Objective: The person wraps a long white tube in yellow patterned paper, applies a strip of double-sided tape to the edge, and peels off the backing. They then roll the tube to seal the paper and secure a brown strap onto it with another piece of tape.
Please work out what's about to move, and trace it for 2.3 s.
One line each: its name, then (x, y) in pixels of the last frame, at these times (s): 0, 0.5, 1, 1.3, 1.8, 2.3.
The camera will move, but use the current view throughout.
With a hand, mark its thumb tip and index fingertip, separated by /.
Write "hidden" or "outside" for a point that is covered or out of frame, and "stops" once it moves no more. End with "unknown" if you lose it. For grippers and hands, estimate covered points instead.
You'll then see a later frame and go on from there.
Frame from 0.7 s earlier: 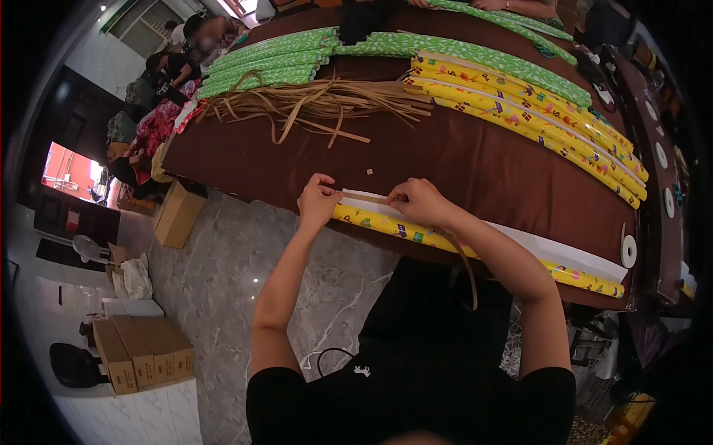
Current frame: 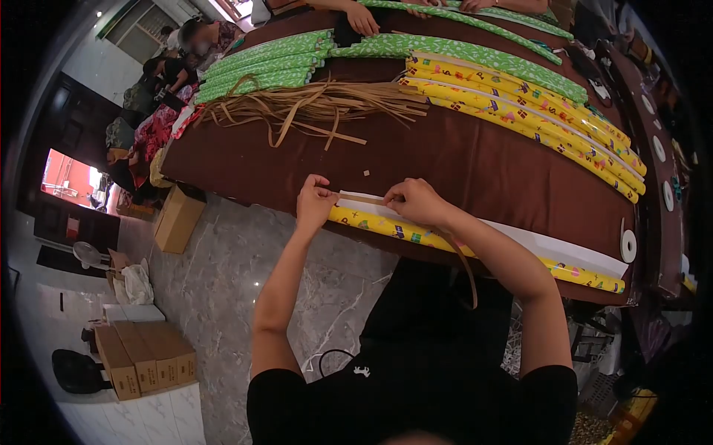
brown strap: (439, 230) (439, 230) (440, 229) (441, 231) (444, 221) (476, 227)
left hand: (337, 196)/(325, 185) (335, 197)/(325, 184) (361, 201)/(361, 193) (385, 216)/(382, 204) (386, 219)/(386, 205) (386, 218)/(388, 206)
right hand: (391, 204)/(386, 201) (391, 206)/(387, 202) (391, 206)/(387, 204) (390, 208)/(389, 202) (423, 225)/(427, 211) (489, 231)/(502, 215)

